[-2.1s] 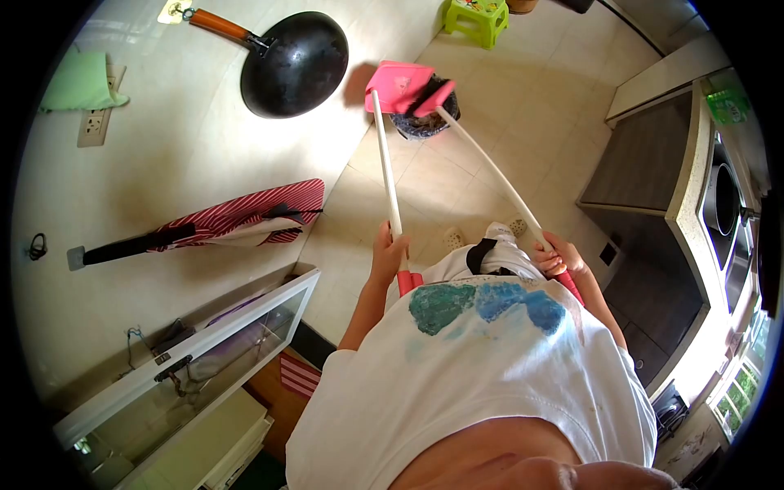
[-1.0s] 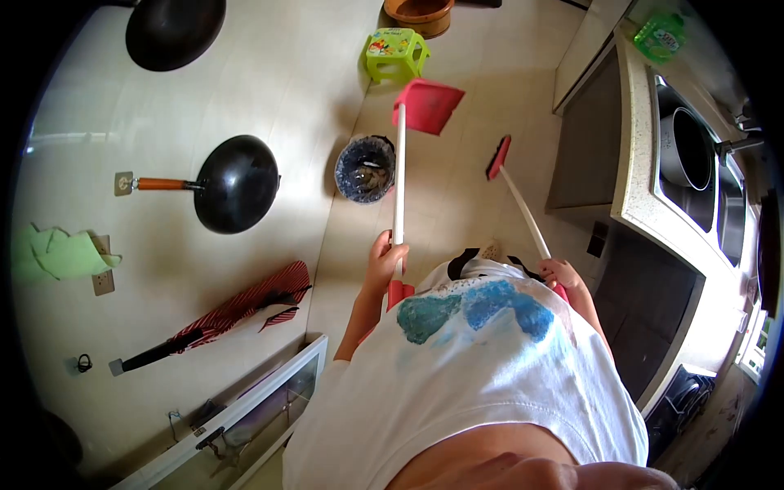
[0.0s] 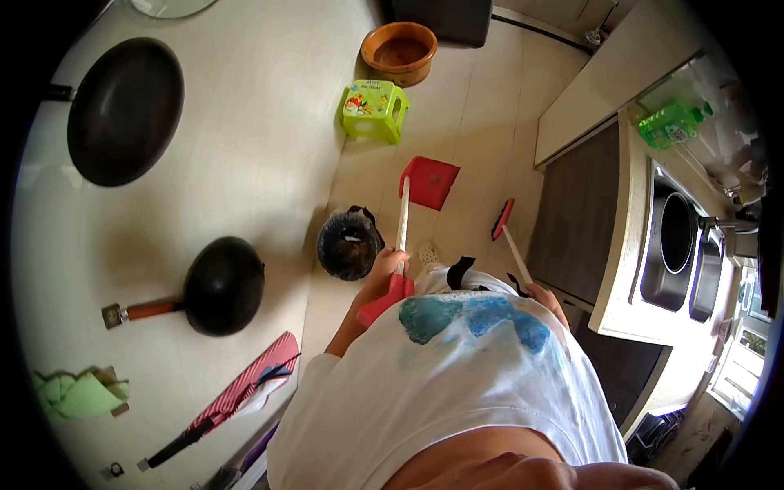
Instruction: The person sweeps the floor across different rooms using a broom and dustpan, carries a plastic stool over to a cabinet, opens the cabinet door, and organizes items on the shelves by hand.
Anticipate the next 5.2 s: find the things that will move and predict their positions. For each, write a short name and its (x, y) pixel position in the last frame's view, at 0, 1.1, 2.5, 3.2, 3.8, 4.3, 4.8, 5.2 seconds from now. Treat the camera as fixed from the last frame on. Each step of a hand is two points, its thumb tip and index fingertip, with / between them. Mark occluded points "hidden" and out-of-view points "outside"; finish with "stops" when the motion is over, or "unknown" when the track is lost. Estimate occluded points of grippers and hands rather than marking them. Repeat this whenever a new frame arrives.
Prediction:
red long-handled dustpan: (428, 183) (478, 31) (471, 11) outside outside outside (438, 20) (425, 36)
red broom with white handle: (514, 251) (534, 92) (519, 19) (535, 1) outside outside outside outside
left hand: (405, 252)/(403, 266) (456, 75)/(457, 67) (442, 9)/(444, 14) outside outside (479, 8)/(472, 5) (473, 18)/(462, 10) (456, 32)/(452, 29)
right hand: (528, 284)/(527, 292) (550, 119)/(554, 128) (528, 30)/(524, 31) (538, 6)/(541, 12) (532, 1)/(534, 4) outside outside outside

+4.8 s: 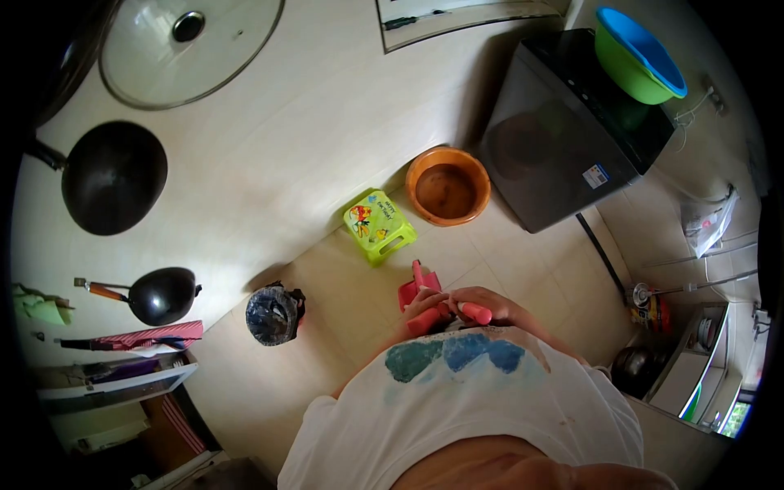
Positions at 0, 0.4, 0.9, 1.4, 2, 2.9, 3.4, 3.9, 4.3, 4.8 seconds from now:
red long-handled dustpan: (412, 290) (380, 298) (347, 312) (323, 283) (276, 250) (239, 276) (235, 272) (233, 278) (227, 293) (226, 295)
red broom with white handle: (443, 298) (389, 313) (379, 327) (304, 302) (249, 281) (227, 228) (220, 214) (215, 230) (225, 266) (223, 274)
left hand: (446, 316)/(448, 296) (409, 321)/(413, 310) (380, 329)/(380, 321) (314, 305)/(309, 298) (253, 282)/(246, 277) (231, 238)/(229, 230) (225, 228)/(223, 219) (222, 241)/(219, 239) (233, 245)/(226, 241) (232, 249)/(225, 246)
right hand: (457, 303)/(463, 313) (396, 316)/(405, 332) (353, 325)/(364, 340) (381, 257)/(380, 265) (403, 195)/(403, 201) (373, 228)/(379, 232) (368, 236)/(375, 238) (337, 241)/(345, 245) (355, 237)/(362, 238) (355, 239)/(362, 239)

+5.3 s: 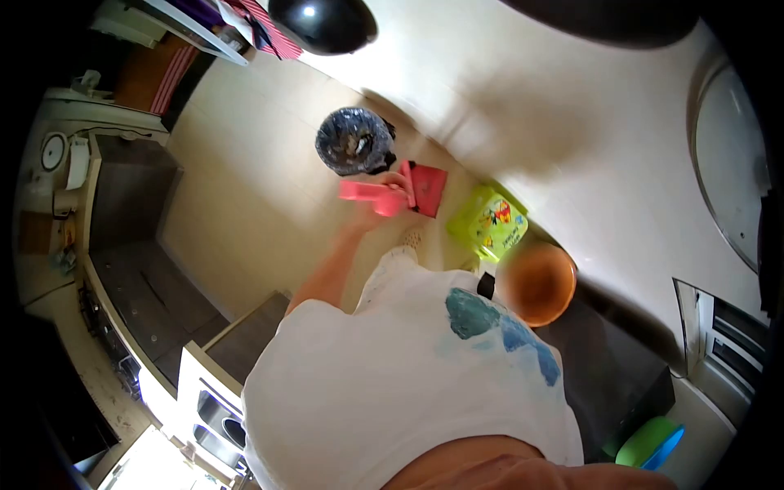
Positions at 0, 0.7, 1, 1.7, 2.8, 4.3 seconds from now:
red long-handled dustpan: (423, 189) (378, 234) (370, 230) (350, 220) (215, 289) (104, 143)
red broom with white handle: (394, 191) (333, 284) (324, 287) (309, 289) (201, 338) (93, 170)
lime green plastic stool: (490, 223) (490, 223) (490, 223) (483, 227) (315, 177) (162, 95)
left hand: (402, 199)/(403, 190) (328, 289)/(319, 286) (300, 306)/(292, 305) (301, 301)/(292, 301) (200, 332)/(196, 337) (94, 168)/(91, 170)
right hand: (504, 326)/(506, 325) (525, 269)/(524, 273) (484, 242)/(485, 241) (467, 246)/(474, 236) (307, 156)/(316, 164) (143, 72)/(147, 82)

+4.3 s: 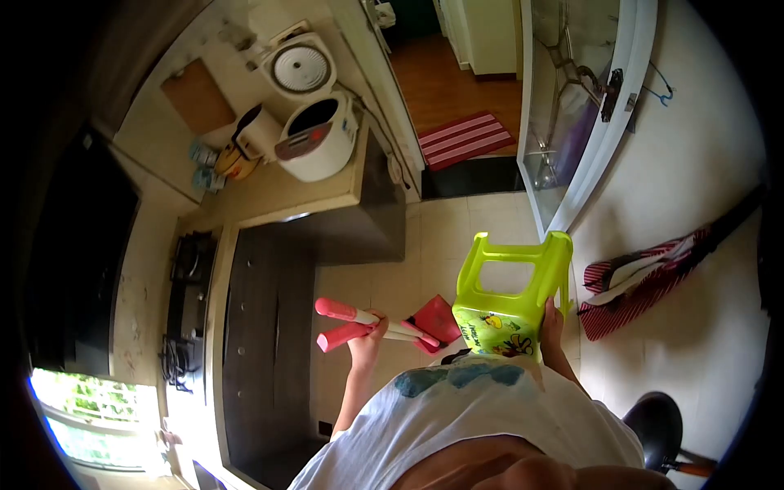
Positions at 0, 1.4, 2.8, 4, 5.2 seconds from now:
red long-handled dustpan: (435, 322) (444, 59) (386, 65) (388, 95) (404, 89)
red broom with white handle: (382, 323) (419, 32) (362, 63) (365, 95) (380, 84)
lime green plastic stool: (511, 298) (473, 71) (486, 60) (473, 48) (480, 58)
left hand: (386, 323)/(379, 321) (426, 35)/(423, 35) (355, 62)/(353, 64) (359, 92)/(355, 96) outside
right hand: (552, 298)/(536, 307) (491, 51)/(487, 58) (496, 43)/(494, 49) (485, 33)/(485, 38) (491, 45)/(488, 50)

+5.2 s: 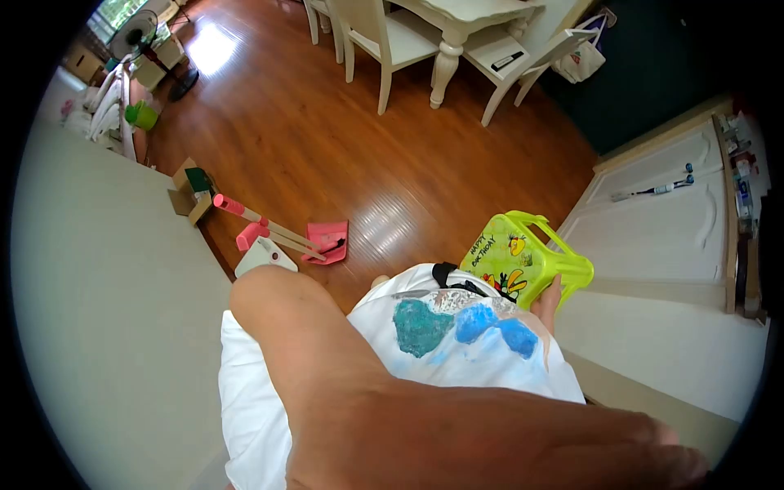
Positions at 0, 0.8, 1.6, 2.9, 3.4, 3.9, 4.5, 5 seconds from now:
lime green plastic stool: (524, 261) (530, 282) (520, 280) (532, 266) (538, 271) (546, 276) (568, 225) (618, 174)
right hand: (558, 277)/(548, 270) (558, 285)/(546, 286) (552, 286)/(539, 281) (558, 269)/(543, 271) (560, 271)/(543, 273) (559, 279)/(540, 280) (581, 237)/(560, 243) (625, 185)/(607, 195)

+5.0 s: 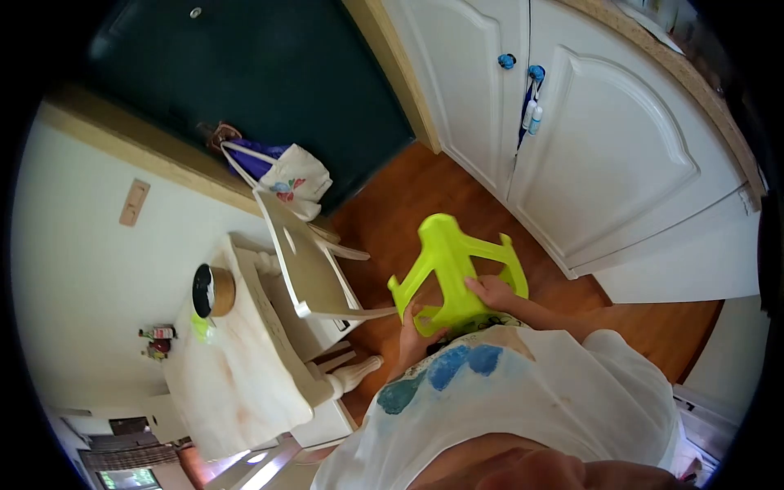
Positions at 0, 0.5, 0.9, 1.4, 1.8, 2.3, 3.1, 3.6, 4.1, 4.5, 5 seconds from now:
lime green plastic stool: (456, 277) (418, 259) (400, 260) (392, 274) (402, 279) (430, 291) (443, 290) (406, 239) (378, 231) (380, 223) (367, 216)
white cabinet door with blue knob: (610, 147) (610, 147) (618, 141) (600, 193) (624, 289) (647, 334) stops
white cabinet door with blue knob: (466, 80) (466, 80) (466, 80) (466, 80) (466, 80) (466, 80) (466, 80) (466, 80) (475, 67) (471, 63) (406, 87)
left hand: (443, 326)/(421, 305) (426, 288)/(423, 301) (405, 288)/(400, 300) (398, 297)/(392, 308) (399, 292)/(395, 303) (426, 299)/(425, 306) (437, 296)/(435, 305) (409, 259)/(407, 271) (384, 248)/(386, 262) (389, 233)/(390, 249) (380, 217)/(378, 236)
right hand: (471, 277)/(476, 291) (520, 80)/(522, 75) (501, 81)/(505, 71) (467, 206)/(462, 203) (539, 336)/(550, 330) (594, 414)/(601, 412) (576, 420)/(577, 422) (531, 357)/(531, 360) (527, 69)/(546, 67) (483, 70)/(496, 70) (373, 119)/(386, 101)

